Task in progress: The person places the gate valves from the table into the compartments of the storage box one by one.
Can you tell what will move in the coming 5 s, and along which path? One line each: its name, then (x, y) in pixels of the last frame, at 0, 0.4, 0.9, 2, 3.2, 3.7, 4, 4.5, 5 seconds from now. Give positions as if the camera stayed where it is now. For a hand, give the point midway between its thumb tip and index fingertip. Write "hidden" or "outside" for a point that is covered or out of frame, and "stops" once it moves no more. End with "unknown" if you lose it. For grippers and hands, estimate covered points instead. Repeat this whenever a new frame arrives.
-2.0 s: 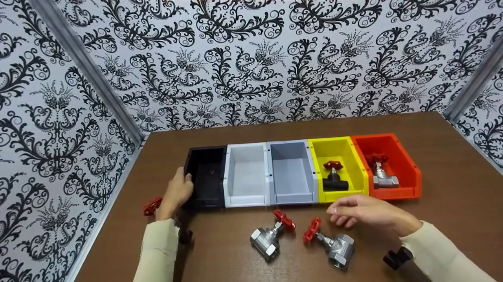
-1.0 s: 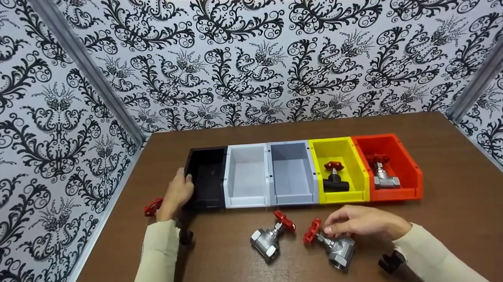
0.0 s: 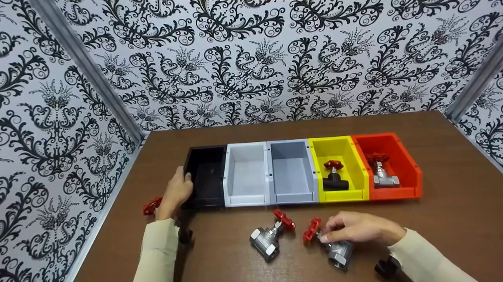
silver gate valve with red handwheel: (331, 243) (331, 243) (333, 240) (331, 223) (319, 211) (312, 202) (307, 193) (298, 182) (293, 176)
right hand: (327, 242) (330, 244) (329, 238) (324, 221) (315, 210) (308, 202) (302, 195) (294, 182) (291, 175)

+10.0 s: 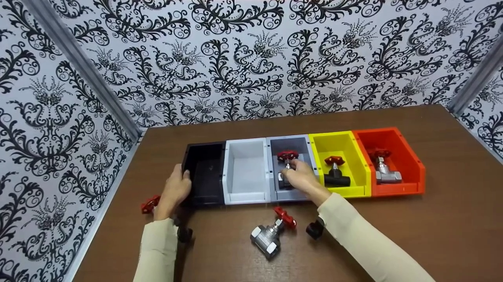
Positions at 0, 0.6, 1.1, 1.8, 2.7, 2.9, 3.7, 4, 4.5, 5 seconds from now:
right hand: (287, 168) (287, 167) (287, 170) (327, 165) (411, 143) (420, 143) (407, 153) (407, 156) stops

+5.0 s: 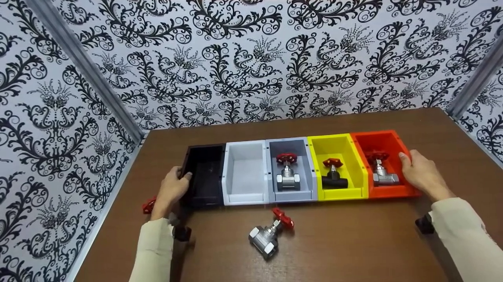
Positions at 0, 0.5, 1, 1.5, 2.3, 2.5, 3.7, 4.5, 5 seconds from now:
silver gate valve with red handwheel: (270, 233) (270, 233) (270, 233) (270, 233) (270, 233) (270, 233) (266, 230) (258, 226) (257, 221)
left hand: (188, 172) (182, 171) (216, 190) (247, 207) (269, 228) (271, 231) (273, 225) (263, 225) (265, 222)

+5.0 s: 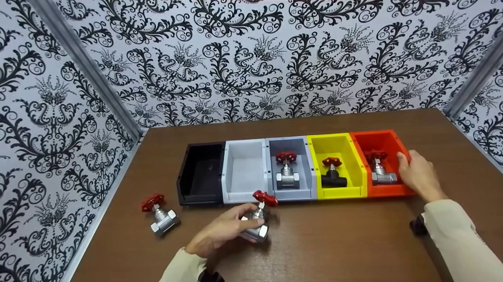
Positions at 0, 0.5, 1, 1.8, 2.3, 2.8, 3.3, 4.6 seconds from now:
silver gate valve with red handwheel: (256, 219) (250, 204) (251, 184) (246, 173) stops
left hand: (264, 220) (257, 206) (257, 185) (251, 174) (253, 171) (255, 171) (257, 173) (256, 175)

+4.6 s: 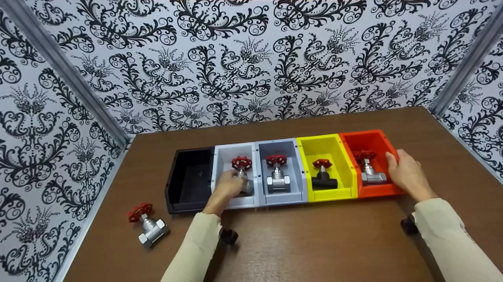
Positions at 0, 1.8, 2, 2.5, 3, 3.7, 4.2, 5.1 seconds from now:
left hand: (246, 179) (243, 181) (243, 180) (240, 176) (236, 176) (213, 189) (185, 196) (148, 210)

